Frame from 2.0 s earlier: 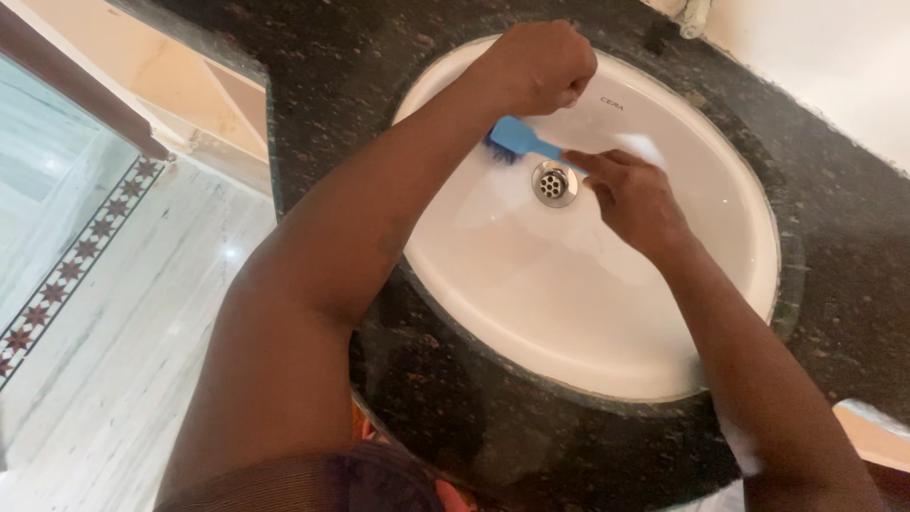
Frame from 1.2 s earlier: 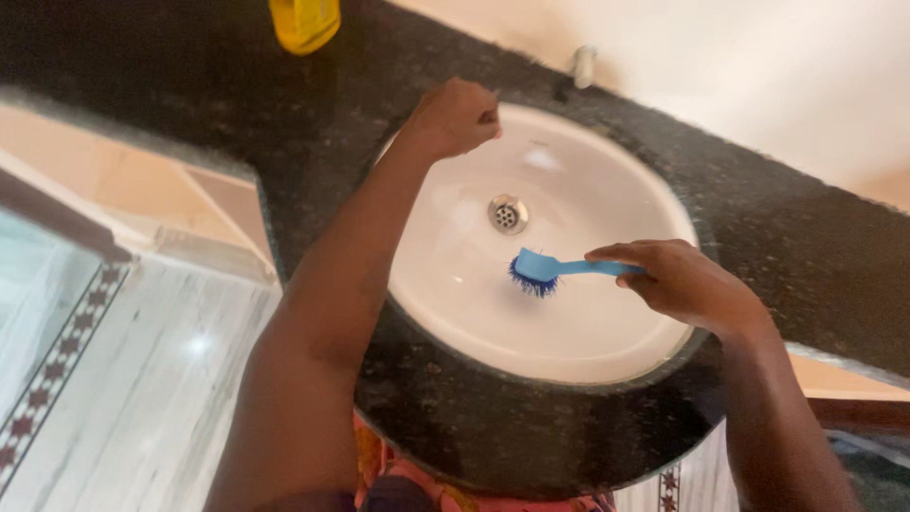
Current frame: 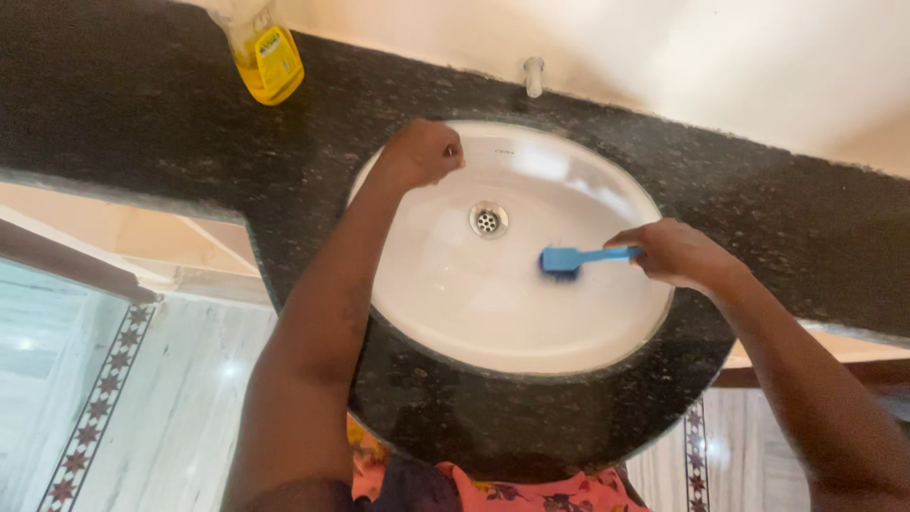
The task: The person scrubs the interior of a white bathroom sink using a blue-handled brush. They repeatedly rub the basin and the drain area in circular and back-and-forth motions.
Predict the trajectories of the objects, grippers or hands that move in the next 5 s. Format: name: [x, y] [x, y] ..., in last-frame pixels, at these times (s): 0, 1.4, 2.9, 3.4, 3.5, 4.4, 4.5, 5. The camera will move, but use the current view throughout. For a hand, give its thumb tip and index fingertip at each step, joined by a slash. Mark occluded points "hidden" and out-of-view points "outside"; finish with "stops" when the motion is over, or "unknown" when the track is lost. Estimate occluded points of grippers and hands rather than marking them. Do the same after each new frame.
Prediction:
blue scrub brush: [584, 257] [472, 219] [537, 215] [524, 227] [524, 226] [518, 238] [524, 224] [519, 230]
left hand: [462, 165]/[455, 163] [474, 152]/[471, 151] [473, 164]/[471, 163] stops
right hand: [637, 264]/[607, 248] [508, 241]/[494, 217] [576, 229]/[555, 210] [563, 235]/[541, 218] [566, 236]/[546, 220] [558, 245]/[539, 228] [567, 233]/[545, 216] [565, 239]/[534, 226]

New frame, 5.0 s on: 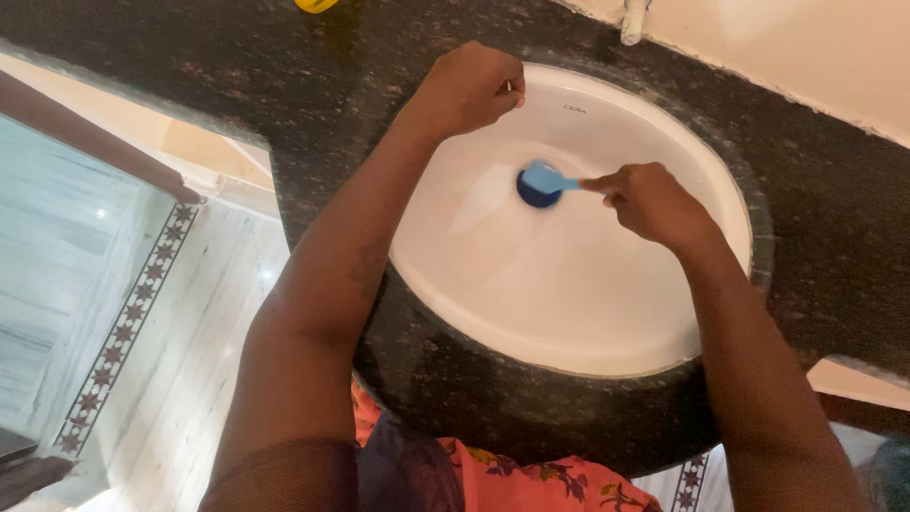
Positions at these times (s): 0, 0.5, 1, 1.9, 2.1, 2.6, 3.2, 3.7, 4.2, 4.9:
blue scrub brush: [566, 183] [579, 165] [576, 174] [654, 208] [600, 252] [618, 176] [548, 180] [570, 230] [575, 155] [659, 197]
left hand: [515, 97]/[514, 94] [512, 97]/[511, 96] [511, 99]/[509, 95] [508, 99]/[506, 95] [507, 103]/[506, 100] [507, 109]/[505, 101] [502, 108]/[500, 103] [500, 110]/[497, 103] [503, 110]/[501, 103] [496, 108]/[492, 102]
right hand: [621, 202]/[586, 181] [624, 191]/[596, 170] [624, 195]/[596, 173] [715, 224]/[672, 213] [662, 245]/[629, 239] [679, 192]/[648, 174] [594, 199]/[565, 177] [630, 232]/[602, 220] [616, 176]/[599, 148] [723, 200]/[690, 189]

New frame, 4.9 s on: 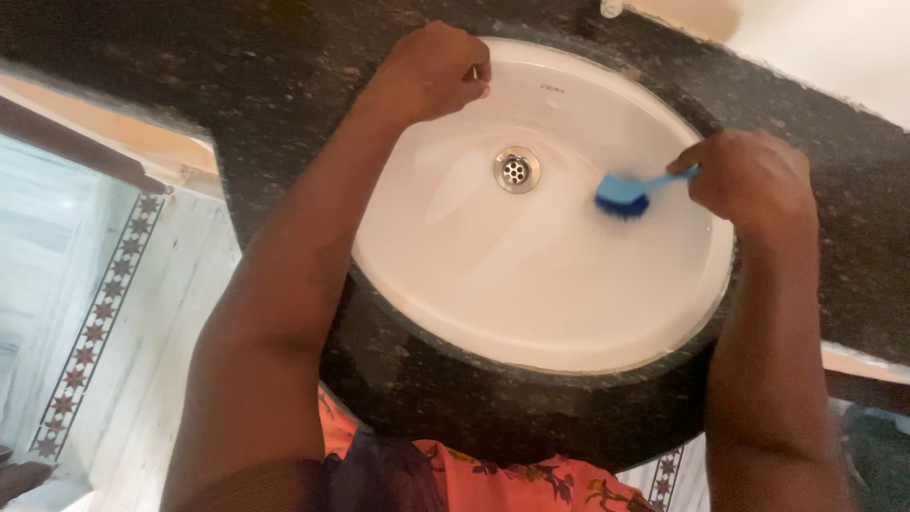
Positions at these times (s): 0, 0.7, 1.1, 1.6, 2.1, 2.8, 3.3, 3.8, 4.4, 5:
blue scrub brush: [646, 186] [572, 193] [539, 170] [499, 141] [566, 160] [476, 233] [521, 236] [554, 165] [539, 178] [545, 166]
left hand: [478, 92]/[473, 85] [480, 95]/[477, 87] [479, 92]/[474, 86] [477, 92]/[474, 83] [476, 92]/[471, 85] [477, 71]/[465, 66] [476, 88]/[462, 81] [475, 104]/[468, 93] stops
right hand: [711, 190]/[677, 179] [616, 199]/[600, 182] [588, 184]/[570, 164] [560, 166]/[523, 147] [620, 176]/[594, 155] [530, 248]/[507, 234] [580, 250]/[557, 231] [592, 198]/[570, 179] [583, 189]/[567, 166] [589, 182]/[569, 166]

